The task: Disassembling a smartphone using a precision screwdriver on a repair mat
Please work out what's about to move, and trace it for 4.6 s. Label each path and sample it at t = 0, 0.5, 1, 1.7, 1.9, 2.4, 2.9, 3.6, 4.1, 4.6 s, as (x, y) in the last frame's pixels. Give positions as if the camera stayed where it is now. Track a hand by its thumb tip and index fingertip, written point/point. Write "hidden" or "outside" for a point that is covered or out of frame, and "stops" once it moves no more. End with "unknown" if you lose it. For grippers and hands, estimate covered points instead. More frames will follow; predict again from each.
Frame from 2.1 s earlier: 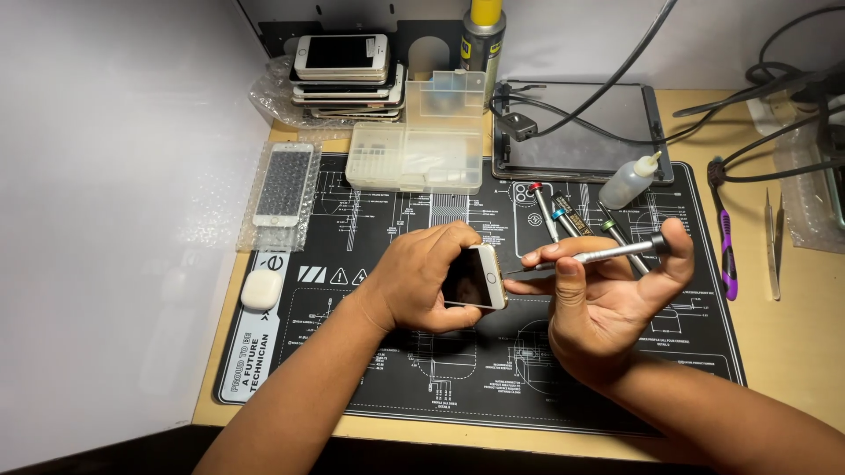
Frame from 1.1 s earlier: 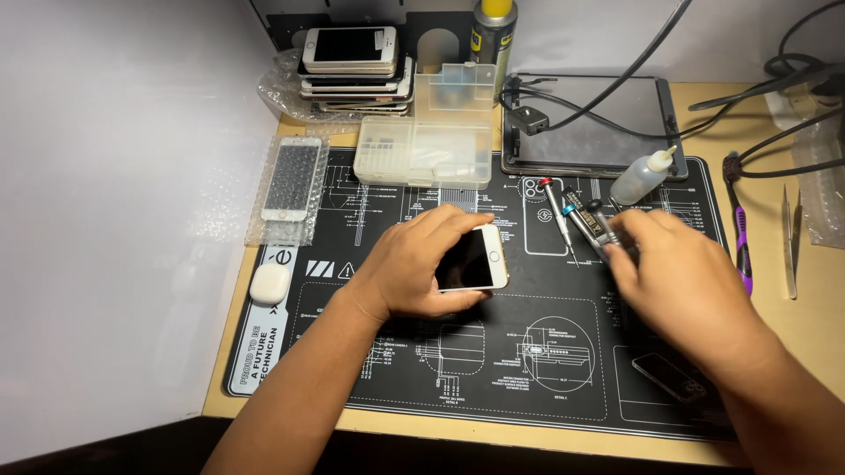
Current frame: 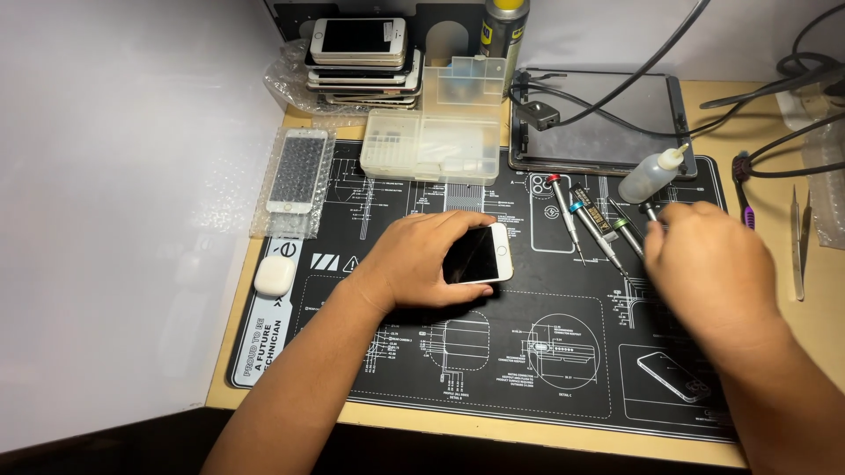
silver screwdriver with black cap: (654, 216) hidden hidden (716, 221) stops
silver screwdriver with red cap: (565, 214) (565, 214) (565, 214) (565, 214) (565, 214) (565, 214) (565, 214) (550, 249) (580, 247) (597, 243)
silver screwdriver with blue cap: (598, 237) (598, 237) (575, 248) (557, 247) (563, 253) (641, 209) (629, 212) (648, 203) stops
flat black pry tool with gold lettering: (594, 215) (588, 205) (588, 194) (565, 260) (565, 268) (633, 215) (623, 219) (564, 265) (591, 251) (594, 243)
right hand: (658, 229)/(671, 232) (595, 220)/(610, 221) (600, 207)/(617, 216) (559, 276)/(580, 254) (581, 285)/(579, 257) (647, 234)/(657, 232) (651, 240)/(651, 240) (595, 262)/(549, 238) (619, 256)/(580, 234) (622, 241)/(595, 235)

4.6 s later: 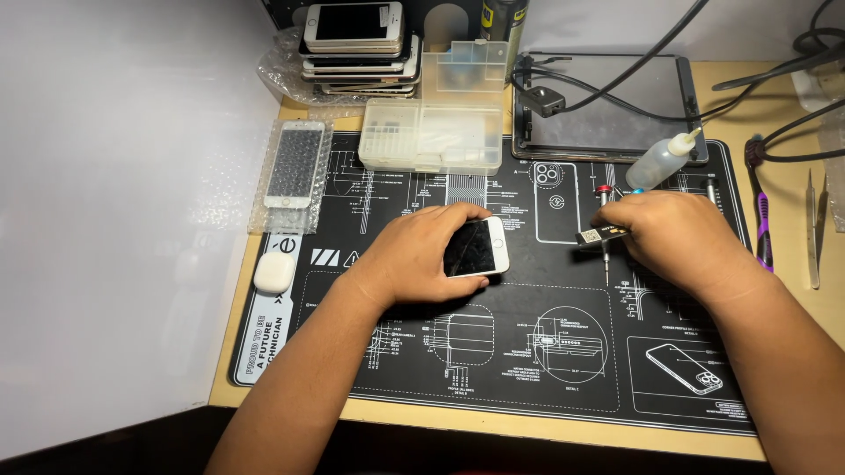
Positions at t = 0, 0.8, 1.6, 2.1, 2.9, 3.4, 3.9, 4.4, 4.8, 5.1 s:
smartphone body: (470, 248) (471, 246) (481, 228) (484, 242) (504, 253) (512, 258) (518, 259) (516, 249) (540, 244) (541, 240)
white phone screen assembly: (470, 248) (471, 246) (481, 228) (484, 239) (504, 251) (512, 255) (518, 257) (516, 249) hidden hidden
silver screwdriver with red cap: (605, 234) (625, 171) stops
flat black pry tool with gold lettering: (602, 235) (630, 227) (574, 203) (562, 200) (576, 197) (579, 207) (584, 206) (610, 220) (605, 224) (604, 231)
left hand: (482, 285)/(486, 218) (484, 283)/(486, 217) (503, 254)/(488, 172) (517, 259)/(472, 201) (538, 272)/(483, 221) (544, 274)/(493, 220) (553, 275)/(501, 217) (558, 265)/(502, 212) (561, 257)/(539, 236) (540, 243)/(533, 235)
right hand: (630, 231)/(602, 225) (611, 236)/(592, 242) (539, 215)/(541, 199) (537, 216)/(536, 199) (553, 221)/(555, 188) (559, 225)/(556, 212) (564, 232)/(560, 224) (572, 243)/(574, 223) (568, 246)/(569, 227) (560, 251)/(561, 234)

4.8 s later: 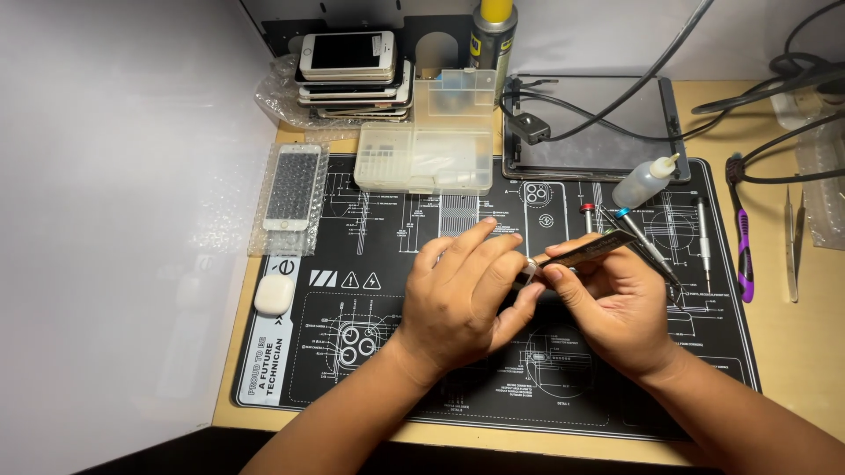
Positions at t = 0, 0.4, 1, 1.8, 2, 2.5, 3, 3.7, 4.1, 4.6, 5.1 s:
smartphone body: (524, 273) (524, 270) (528, 277) (527, 277) (525, 276) (521, 275) (518, 272) (499, 282) stops
flat black pry tool with gold lettering: (588, 249) (584, 257) (587, 269) (587, 274) (580, 276) (569, 281) (562, 276) (548, 281) (553, 286) (556, 226) (552, 231)
left hand: (544, 285)/(523, 266) (523, 274)/(517, 265) (524, 275)/(521, 268) (519, 275)/(519, 270) (515, 273)/(516, 271) (507, 272)/(511, 269) (505, 269)/(504, 259) (510, 274)/(488, 266) (519, 272)/(492, 266) (527, 276)/(490, 267) (525, 280)/(485, 271)
right hand: (553, 270)/(554, 252) (545, 276)/(546, 259) (545, 280)/(546, 267) (539, 284)/(541, 275) (536, 285)/(538, 276) (530, 291)/(527, 282) (531, 286)/(525, 280) (524, 301)/(528, 303) (528, 299)/(531, 300) (552, 253)/(568, 200) (551, 246)/(541, 225)

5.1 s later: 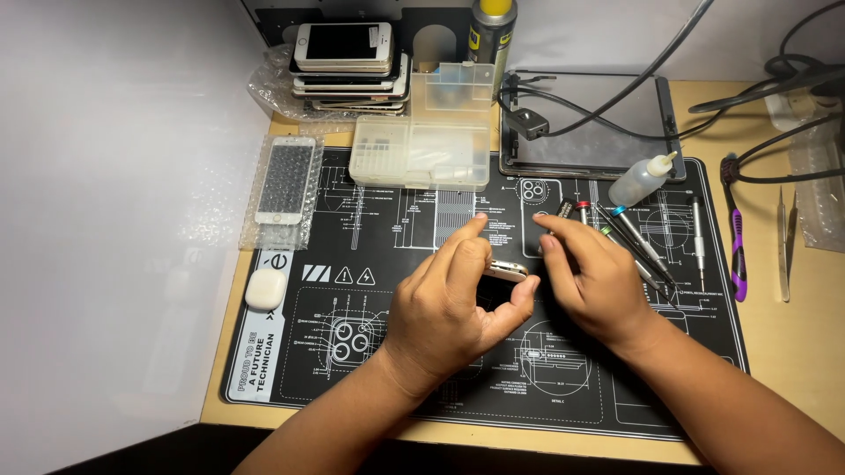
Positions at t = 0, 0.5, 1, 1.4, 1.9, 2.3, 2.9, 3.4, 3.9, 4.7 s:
smartphone body: (499, 282) (511, 293) (506, 290) (502, 289) (502, 286) (507, 282) (498, 261) (484, 273) (488, 289) (489, 285)
white phone screen assembly: (495, 289) (510, 300) (505, 297) (500, 293) (499, 289) (505, 283) (498, 261) (484, 272) (473, 275) (447, 265)
left hand: (523, 275)/(484, 266) (499, 278)/(500, 279) (479, 266)/(483, 261) (474, 247)/(481, 255) (472, 252)/(481, 262) (466, 261)/(470, 269) (489, 301)/(483, 230) (462, 311)/(475, 245) (452, 316)/(468, 247) (441, 318)/(445, 248)
right hand: (549, 242)/(539, 221) (536, 309)/(516, 283) (533, 303)/(519, 280) (539, 307)/(524, 284) (541, 306)/(526, 282) (550, 293)/(543, 265) (547, 270)/(551, 233) (529, 306)/(520, 242) (529, 321)/(527, 262) (541, 318)/(534, 258)

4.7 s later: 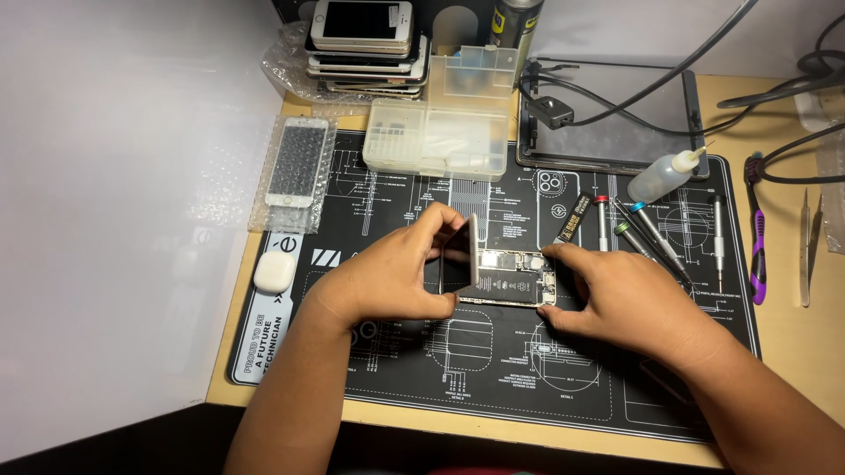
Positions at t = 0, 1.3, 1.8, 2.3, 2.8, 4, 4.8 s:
smartphone body: (502, 278) (486, 282) (486, 282) (487, 281) (488, 281) (481, 282) (475, 284)
right hand: (554, 314)/(549, 252) (486, 258)/(488, 258) stops

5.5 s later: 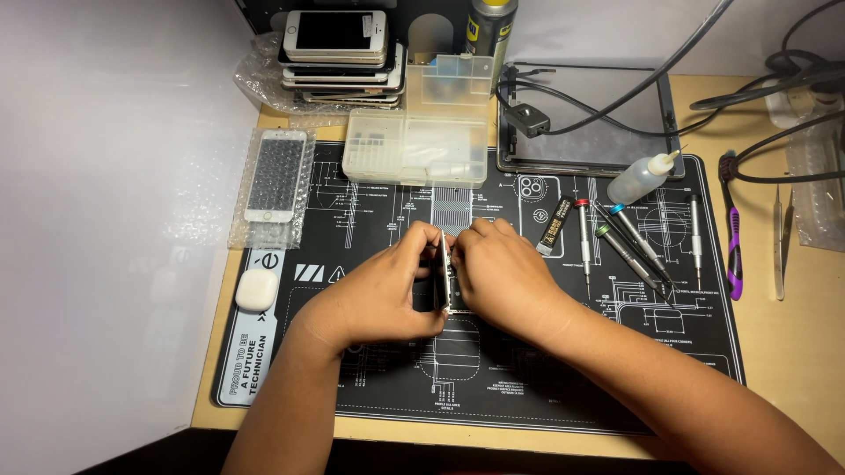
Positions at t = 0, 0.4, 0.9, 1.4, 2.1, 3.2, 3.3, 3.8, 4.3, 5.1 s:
smartphone body: (459, 294) (466, 290) (464, 293) (463, 294) (471, 291) (466, 289) (466, 289) (466, 289) (466, 289) (477, 286)
white phone screen assembly: (445, 273) (442, 273) (440, 273) (441, 273) (441, 273) (392, 223) (387, 220) (363, 227) (362, 230) (373, 232)
left hand: (453, 332)/(442, 257) (452, 331)/(443, 258) (450, 326)/(443, 256) (451, 325)/(444, 252) (447, 329)/(440, 258) (409, 273)/(437, 211) (406, 271)/(431, 200) (372, 242)/(360, 200) (397, 263)/(342, 211) (372, 265)/(376, 206)
right hand: (461, 261)/(468, 260) (470, 270)/(474, 268) (465, 273)/(472, 273) (463, 270)/(470, 270) (465, 257)/(467, 256) (465, 259)/(469, 258) (465, 260)/(470, 257) (463, 265)/(469, 260) (462, 268)/(469, 261) (481, 322)/(480, 255)

